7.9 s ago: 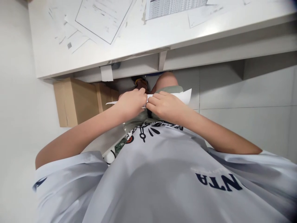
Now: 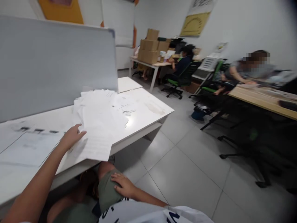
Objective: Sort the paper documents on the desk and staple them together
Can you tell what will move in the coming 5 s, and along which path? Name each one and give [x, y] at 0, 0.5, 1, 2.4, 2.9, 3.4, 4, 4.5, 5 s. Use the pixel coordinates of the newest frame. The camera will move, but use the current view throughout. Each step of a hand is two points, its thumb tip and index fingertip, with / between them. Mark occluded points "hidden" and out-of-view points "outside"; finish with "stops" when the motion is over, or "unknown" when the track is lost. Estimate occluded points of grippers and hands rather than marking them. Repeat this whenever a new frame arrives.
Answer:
small cream stapler: [59, 142] [67, 149] [75, 155] [71, 156] [70, 156] [64, 159] [65, 167] [68, 173] [67, 191]
small printed text sheets: [90, 147] [96, 147] [99, 137] [94, 143] [93, 148] [85, 141] [86, 149] [80, 149] [83, 158]
left hand: [86, 129]/[81, 124] [80, 159]/[78, 151] [83, 154]/[80, 147] [79, 154]/[77, 148] [77, 155]/[76, 150] [71, 154]/[62, 150] [70, 161]/[63, 158] [65, 161]/[60, 160] [65, 177]/[60, 180]
right hand: [115, 189]/[109, 182] [107, 156]/[109, 158] [116, 136]/[117, 137] [114, 142]/[117, 137] [104, 152]/[104, 149] [102, 143]/[101, 140] [97, 142]/[99, 140] [95, 142]/[97, 137] [98, 153]/[98, 148]

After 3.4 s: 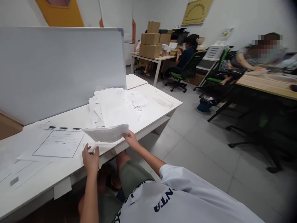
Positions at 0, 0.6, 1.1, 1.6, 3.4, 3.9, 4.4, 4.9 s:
small cream stapler: [91, 151] [93, 157] [97, 162] [100, 175] hidden outside [122, 219] [117, 212]
small printed text sheets: [107, 134] [109, 141] [104, 141] [108, 148] [115, 192] [118, 181] [114, 177] [112, 178]
left hand: [97, 146]/[88, 143] [97, 152]/[90, 150] [93, 152]/[88, 151] [96, 164]/[92, 167] unknown
right hand: [123, 134]/[121, 132] [118, 134]/[119, 132] [117, 134]/[117, 130] [121, 143]/[120, 139] [130, 183]/[127, 180] [132, 179]/[129, 175] [130, 175]/[126, 168] [125, 175]/[123, 170]

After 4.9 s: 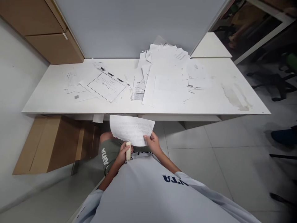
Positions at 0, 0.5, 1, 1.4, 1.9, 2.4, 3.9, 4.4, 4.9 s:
small cream stapler: [128, 152] [124, 145] [125, 146] [124, 145] [123, 144] [123, 144] [117, 136] [119, 136] [121, 135]
left hand: [130, 145]/[130, 147] [126, 140]/[127, 138] [126, 139]/[125, 137] [125, 138]/[125, 137] [125, 137]/[125, 136] [124, 137]/[125, 136] [118, 135]/[118, 132] [119, 138]/[118, 135] [121, 135]/[120, 130]

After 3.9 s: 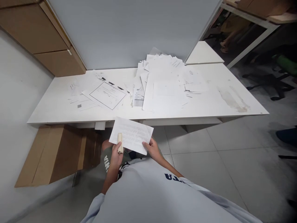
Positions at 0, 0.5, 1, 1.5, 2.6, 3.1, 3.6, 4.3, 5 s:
small cream stapler: [120, 142] [122, 142] [124, 141] [124, 144] [124, 145] [115, 149] [111, 152] [111, 148] [114, 148]
small printed text sheets: [131, 136] [130, 136] [134, 133] [134, 134] hidden [141, 121] [164, 72] [165, 75] [165, 75]
paper stack with black-bordered certificate: [108, 95] [108, 95] [108, 95] [108, 95] [108, 95] [108, 95] [108, 95] [108, 95] [119, 122]
left hand: [121, 142]/[120, 138] [122, 145]/[121, 142] [124, 141]/[123, 137] [126, 143]/[124, 140] [125, 142]/[125, 138] [116, 148]/[117, 145] [112, 151]/[112, 149] [110, 146]/[111, 145] [115, 146]/[115, 145]

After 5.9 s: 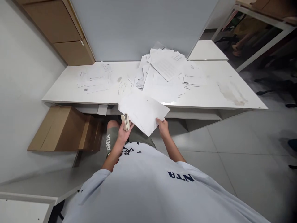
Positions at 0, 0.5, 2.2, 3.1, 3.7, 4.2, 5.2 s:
small cream stapler: [125, 122] [132, 130] [105, 143] [112, 128] [116, 127] [113, 131] [111, 136]
paper stack with black-bordered certificate: [143, 111] [143, 116] [101, 98] [116, 102] [117, 107] [117, 112] [167, 68]
left hand: [123, 120]/[127, 117] [132, 127]/[133, 125] [106, 133]/[111, 131] [112, 126]/[111, 125] [116, 124]/[114, 125] [113, 128]/[111, 131] [109, 134]/[112, 131]
right hand: [156, 118]/[156, 117] [154, 125]/[155, 125] [125, 114]/[124, 110] [130, 113]/[131, 110] [131, 116]/[132, 112] [128, 119]/[128, 120] [181, 80]/[190, 75]

